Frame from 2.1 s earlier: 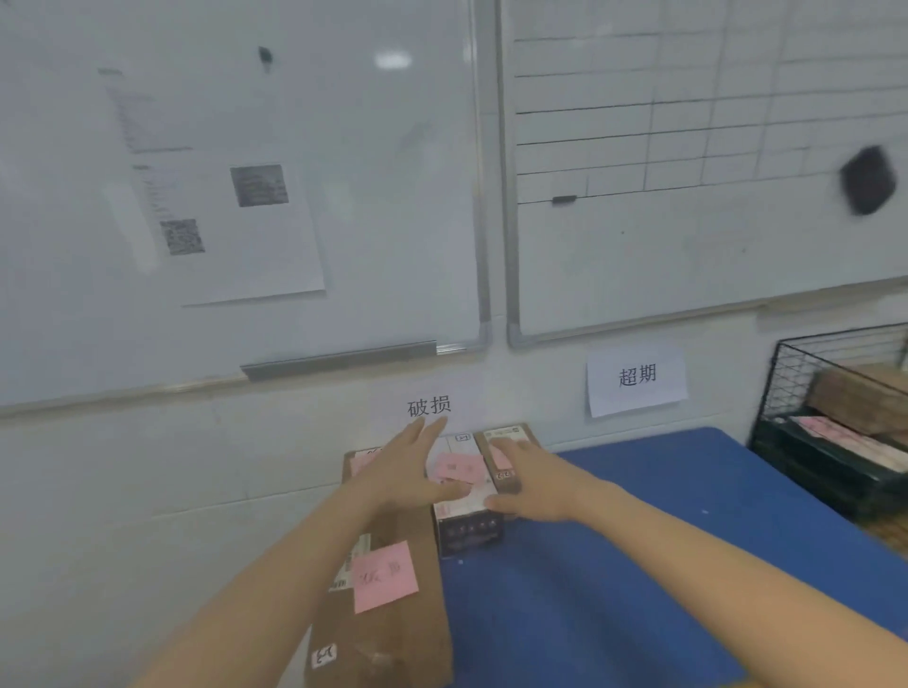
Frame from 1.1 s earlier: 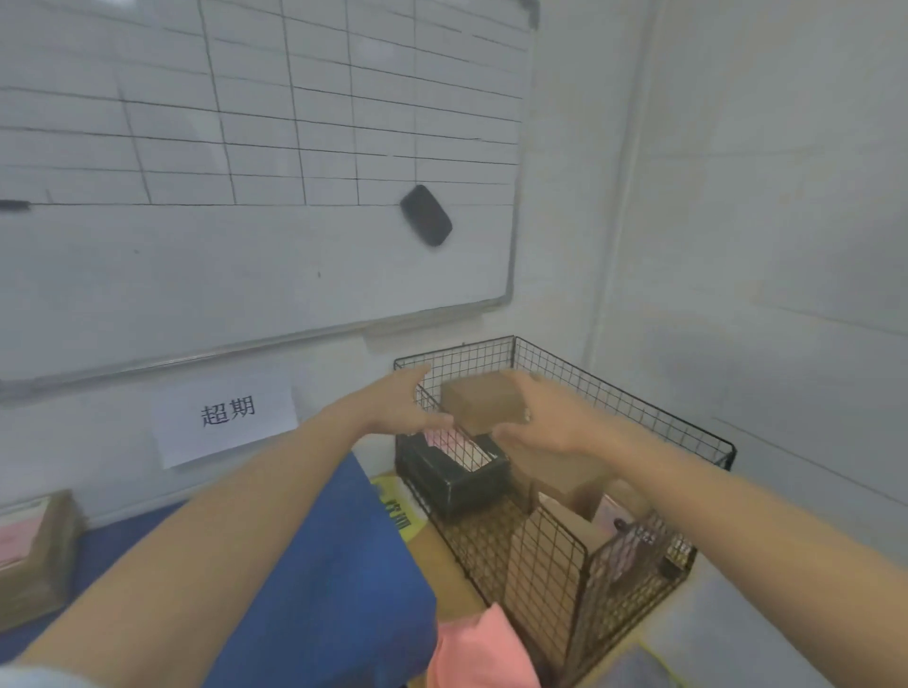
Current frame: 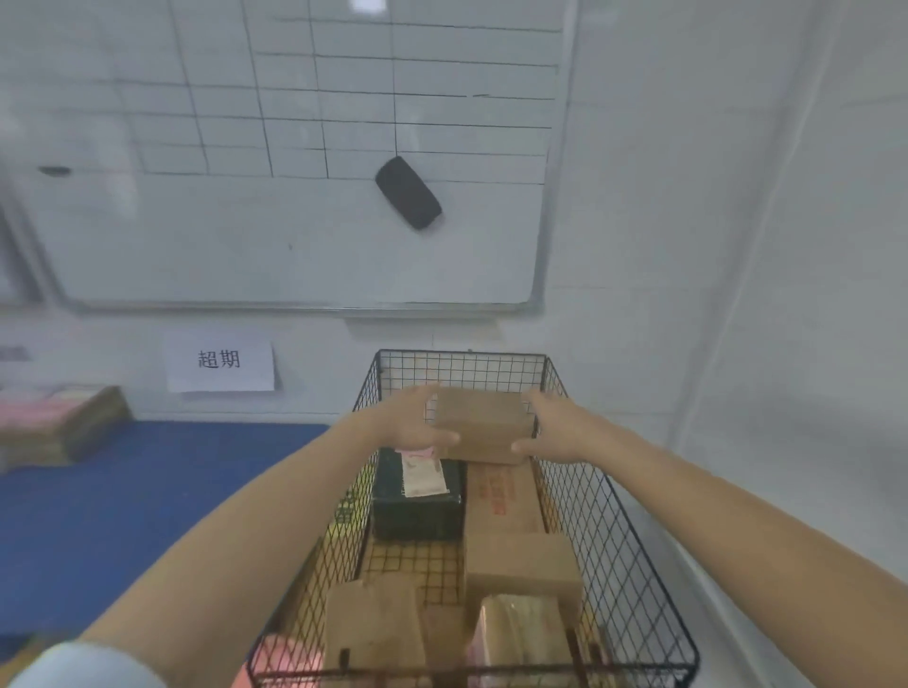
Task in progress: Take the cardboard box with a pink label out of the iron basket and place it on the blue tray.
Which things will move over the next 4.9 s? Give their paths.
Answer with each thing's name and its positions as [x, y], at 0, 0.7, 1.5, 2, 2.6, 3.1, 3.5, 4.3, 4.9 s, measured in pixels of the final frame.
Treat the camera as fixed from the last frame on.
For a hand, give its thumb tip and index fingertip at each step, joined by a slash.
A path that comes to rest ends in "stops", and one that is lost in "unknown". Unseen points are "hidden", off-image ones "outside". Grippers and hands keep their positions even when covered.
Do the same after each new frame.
cardboard box with pink label and red print: [375, 631] [375, 631] [376, 669] [404, 591] [437, 466] [456, 456] [447, 444] [446, 423] [466, 419]
left hand: [462, 438]/[441, 378] [423, 521]/[415, 455] [387, 648]/[379, 584] [422, 577]/[396, 503] [464, 477]/[435, 420] [465, 489]/[432, 419] [483, 495]/[427, 423] [476, 449]/[412, 382] [484, 436]/[437, 386]
right hand: [512, 445]/[519, 398] [458, 527]/[454, 467] [395, 637]/[396, 566] [411, 551]/[417, 504] [437, 429]/[457, 397] [455, 477]/[482, 408] [446, 480]/[471, 402] [496, 426]/[506, 378] [478, 435]/[507, 405]

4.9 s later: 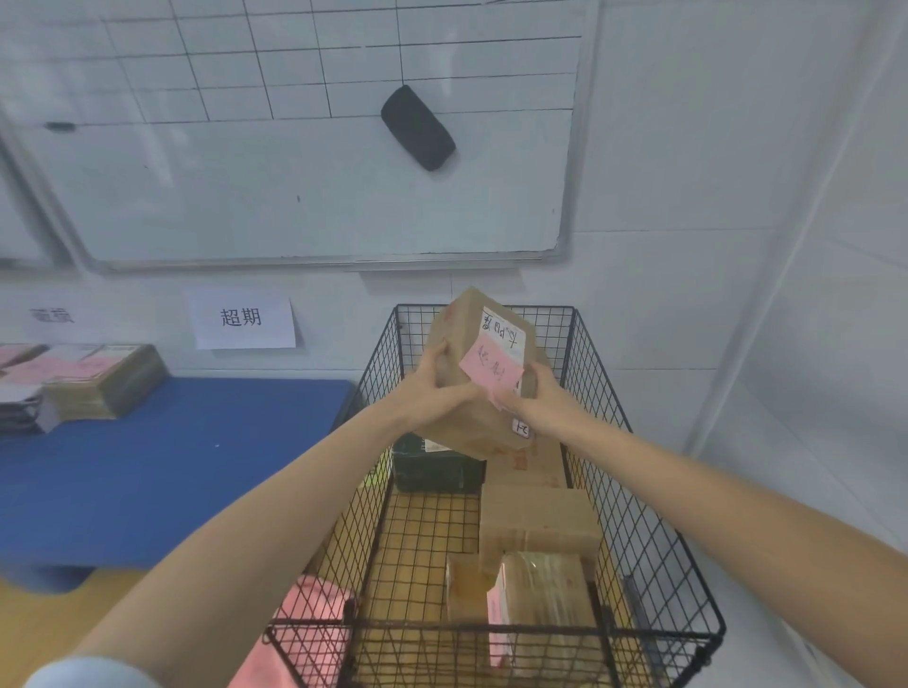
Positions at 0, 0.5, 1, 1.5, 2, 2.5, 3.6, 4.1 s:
cardboard box with pink label and red print: [480, 373] [479, 367] [475, 368] [460, 362] [441, 354] [286, 314] [182, 375] [189, 378]
left hand: [496, 391]/[450, 339] [501, 411]/[449, 325] [495, 405]/[449, 328] [481, 385]/[428, 317] [466, 370]/[404, 302] [292, 333]/[219, 263] [167, 376]/[152, 336] [168, 387]/[172, 344]
right hand: [493, 390]/[526, 359] [490, 394]/[511, 346] [487, 397]/[504, 338] [485, 368]/[499, 306] [481, 358]/[491, 284] [322, 319]/[349, 245] [159, 388]/[176, 345] [152, 378]/[186, 344]

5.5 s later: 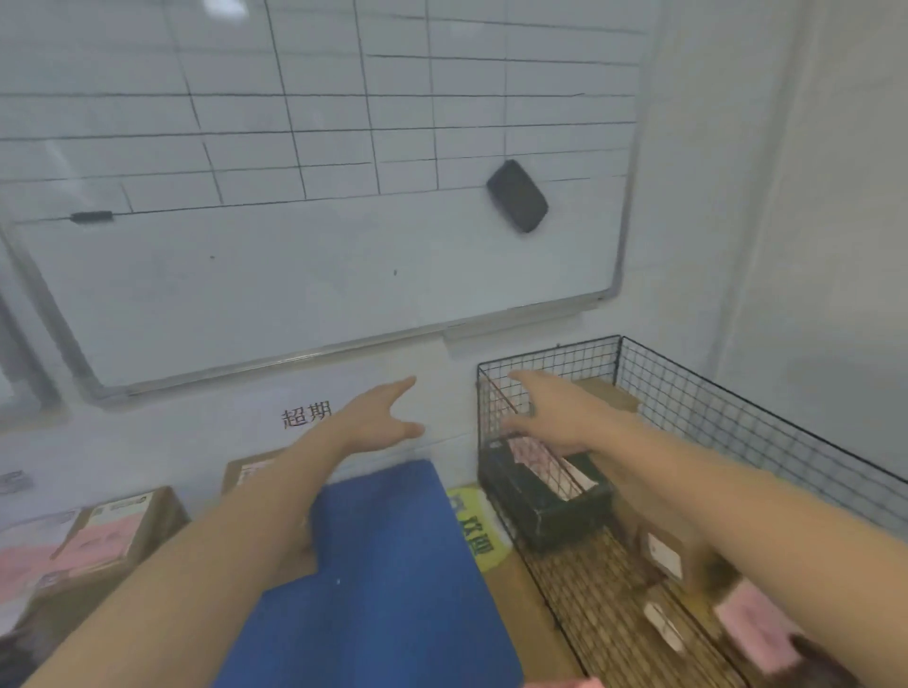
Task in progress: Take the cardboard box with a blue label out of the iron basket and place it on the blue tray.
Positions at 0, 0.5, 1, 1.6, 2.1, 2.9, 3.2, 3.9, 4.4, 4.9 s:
cardboard box with blue label: [678, 539] [678, 539] [678, 539] [684, 541] [659, 527] [632, 421] [630, 425] [623, 429] [606, 414] [610, 408]
left hand: [424, 425]/[413, 373] [676, 435]/[641, 389] [684, 485]/[647, 439] [691, 533]/[643, 520] [674, 508]/[623, 499] [666, 416]/[620, 414] [666, 409]/[607, 418] [669, 443]/[571, 415] [669, 435]/[582, 423] [667, 439]/[593, 379]
right hand: [500, 419]/[506, 368] [770, 440]/[744, 387] [720, 485]/[691, 449] [722, 533]/[701, 507] [710, 525]/[674, 500] [682, 429]/[664, 371] [673, 425]/[668, 382] [672, 438]/[643, 368] [650, 428]/[637, 360] [647, 404]/[640, 351]

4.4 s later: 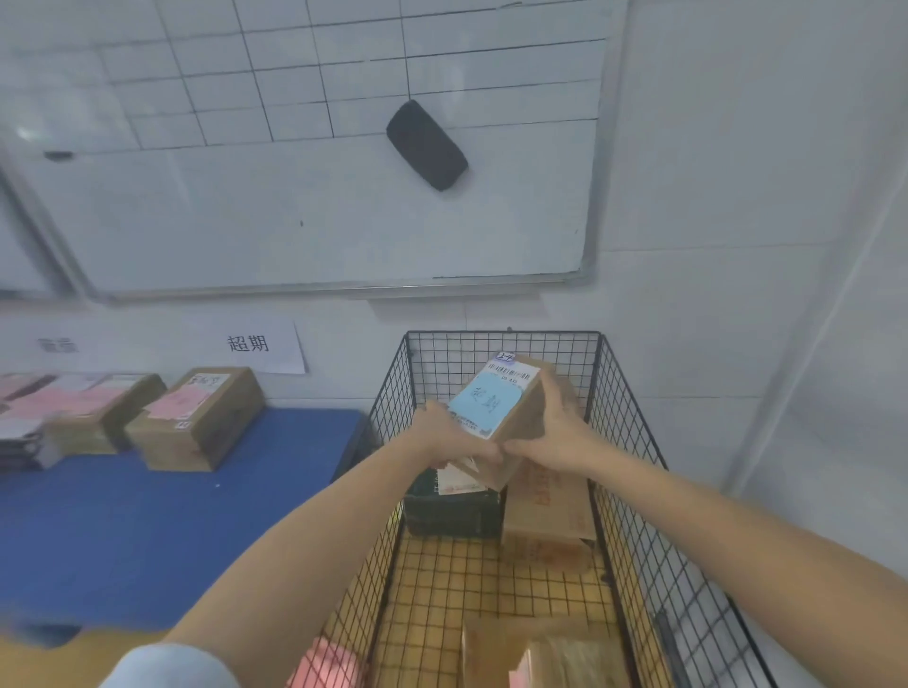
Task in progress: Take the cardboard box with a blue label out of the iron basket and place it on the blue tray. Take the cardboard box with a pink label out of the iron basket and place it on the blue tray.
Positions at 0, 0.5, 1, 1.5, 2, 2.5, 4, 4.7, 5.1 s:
cardboard box with blue label: [497, 418] [498, 413] [499, 408] [500, 410] [494, 409] [335, 337] [255, 421] stops
left hand: [506, 462]/[452, 419] [503, 466]/[470, 374] [517, 440]/[476, 373] [527, 445]/[467, 366] [512, 431]/[459, 367] [351, 356]/[296, 298] [247, 444]/[253, 405] [233, 432]/[255, 400] [263, 389]/[266, 357]
right hand: [501, 448]/[540, 366] [507, 419]/[542, 355] [508, 423]/[542, 358] [510, 425]/[545, 360] [508, 405]/[536, 349] [435, 347]/[442, 282] [264, 440]/[269, 412] [260, 432]/[268, 404] [261, 375]/[271, 343]

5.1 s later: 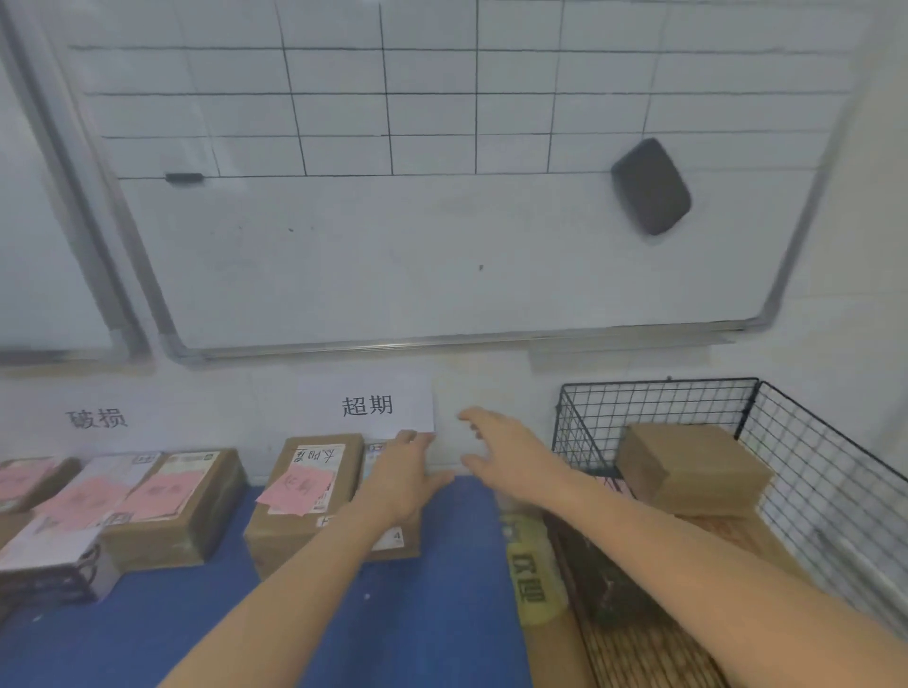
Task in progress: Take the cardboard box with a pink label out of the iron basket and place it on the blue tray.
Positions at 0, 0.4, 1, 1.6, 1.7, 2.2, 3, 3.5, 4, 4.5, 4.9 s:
plain cardboard box with pink label: [691, 468] [691, 468] [674, 467] [660, 481] [660, 491] [664, 484] [676, 496] [684, 513] [676, 498] [671, 482] [671, 475]
left hand: [454, 470]/[433, 427] [695, 458]/[651, 410] [727, 482]/[667, 445] [705, 456]/[640, 431] [697, 453]/[627, 434] [701, 437]/[635, 437] [771, 515]/[657, 449] [729, 499]/[654, 461] [768, 544]/[629, 454] [749, 557]/[648, 480] [749, 543]/[665, 468]
right hand: [463, 454]/[458, 411] [741, 455]/[739, 401] [763, 486]/[759, 449] [727, 467]/[727, 446] [728, 471]/[729, 452] [743, 496]/[752, 426] [781, 524]/[789, 436] [780, 511]/[781, 465] [762, 503]/[773, 431] [749, 490]/[784, 419] [746, 504]/[759, 428]

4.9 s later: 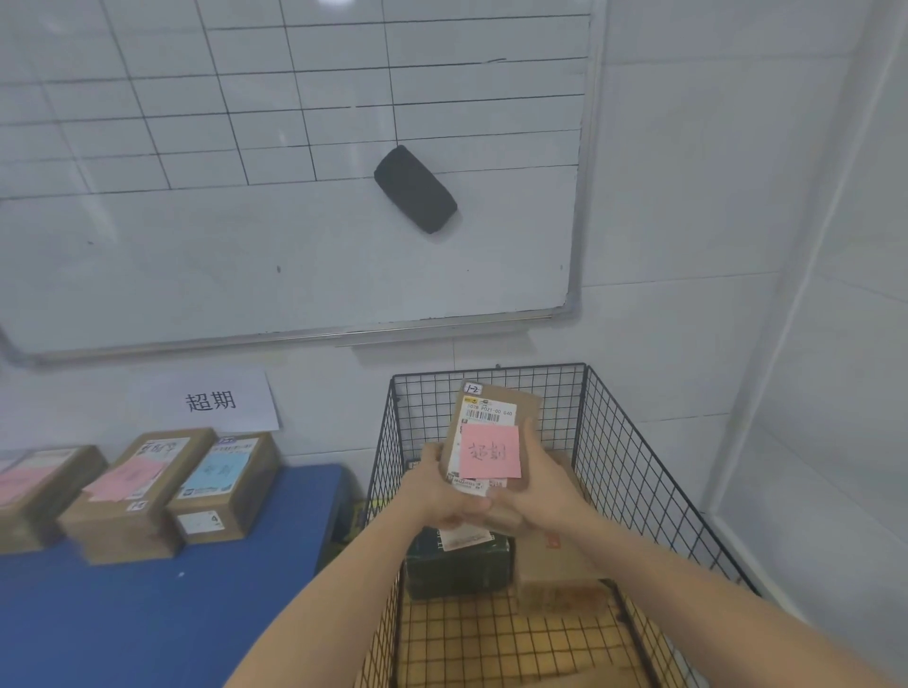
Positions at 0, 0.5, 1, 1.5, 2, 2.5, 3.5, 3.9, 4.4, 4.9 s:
plain cardboard box with pink label: [491, 457] [489, 463] [489, 456] [465, 422] [282, 381] [227, 415] [270, 474] stops
left hand: [490, 513]/[449, 448] [495, 516]/[445, 419] [502, 508]/[451, 415] [480, 451]/[425, 376] [300, 396]/[230, 329] [244, 427]/[214, 364] [292, 489]/[277, 447] [288, 480]/[261, 444] [287, 479]/[253, 441] [267, 441]/[242, 417]
right hand: [468, 476]/[520, 407] [490, 503]/[520, 413] [485, 500]/[505, 409] [499, 453]/[523, 376] [368, 375]/[389, 326] [241, 428]/[300, 361] [279, 493]/[300, 448] [276, 491]/[293, 440] [276, 488]/[296, 441] [284, 439]/[311, 406]

